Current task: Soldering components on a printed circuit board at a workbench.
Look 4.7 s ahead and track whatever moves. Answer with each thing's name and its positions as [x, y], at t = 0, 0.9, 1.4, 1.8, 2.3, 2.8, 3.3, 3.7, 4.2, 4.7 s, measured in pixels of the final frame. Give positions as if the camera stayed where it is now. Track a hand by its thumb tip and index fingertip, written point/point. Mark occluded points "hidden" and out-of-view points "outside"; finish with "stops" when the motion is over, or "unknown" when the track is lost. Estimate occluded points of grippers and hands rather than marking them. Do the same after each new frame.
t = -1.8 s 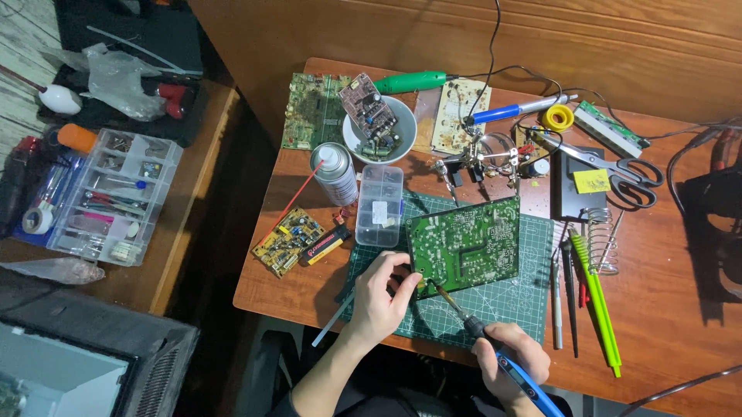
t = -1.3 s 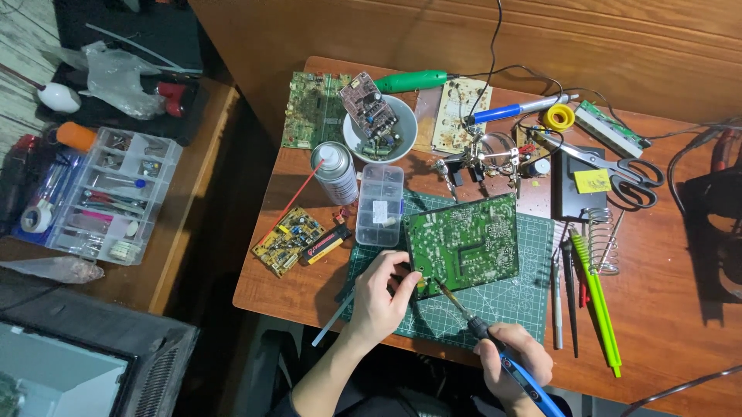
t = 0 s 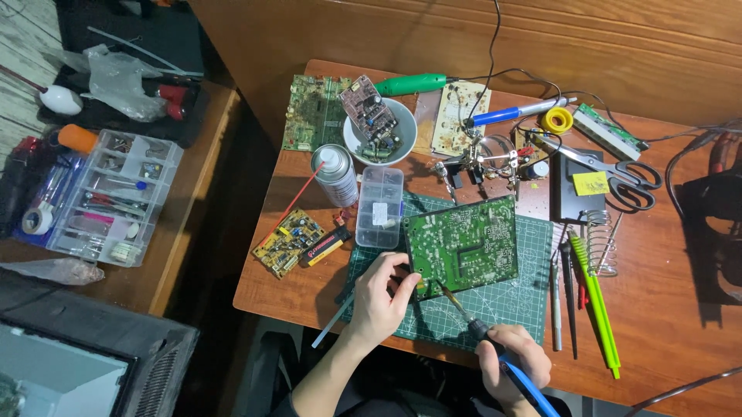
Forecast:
right hand: [484, 341]/[493, 335] [478, 343]/[487, 333] [478, 343]/[486, 332] [475, 344]/[484, 336] [472, 342]/[480, 337] [473, 344]/[480, 341] [470, 343]/[478, 339] [481, 344]/[489, 340] [477, 347]/[483, 345] [476, 347]/[480, 345]

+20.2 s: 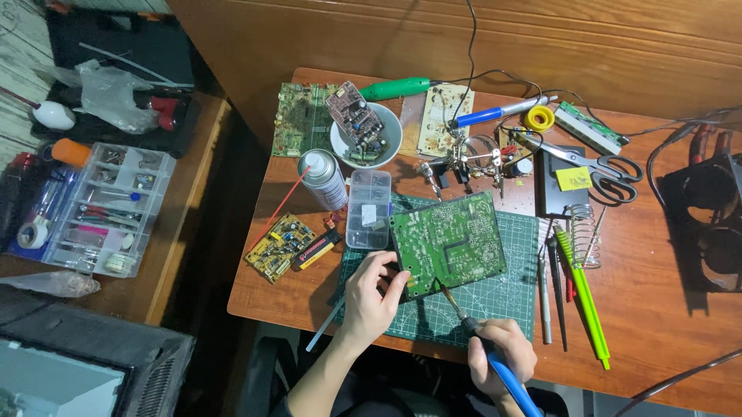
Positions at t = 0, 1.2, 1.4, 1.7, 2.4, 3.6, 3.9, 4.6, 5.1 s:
right hand: [475, 337]/[477, 334] [483, 333]/[488, 330] [482, 334]/[485, 329] [490, 344]/[490, 335] [479, 349]/[479, 349] [471, 351]/[471, 348] [468, 347]/[471, 345] [469, 347]/[470, 345] [475, 348]/[477, 346]

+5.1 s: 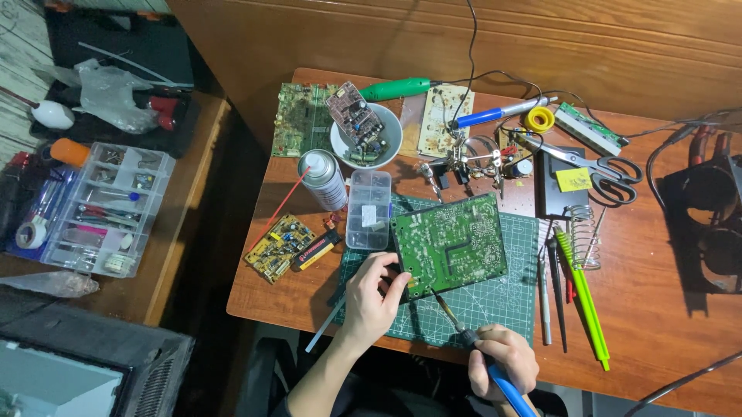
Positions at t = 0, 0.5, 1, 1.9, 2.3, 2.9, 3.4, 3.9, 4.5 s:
blue soldering iron with dark collar: [480, 353] [479, 354] [483, 343] [477, 333] [477, 339] [483, 344] [477, 343] stops
right hand: [475, 349]/[477, 347] [475, 350]/[475, 347] [474, 339]/[486, 334] [464, 329]/[479, 323] [468, 333]/[479, 328] [471, 337]/[481, 331] [466, 337]/[477, 333] stops

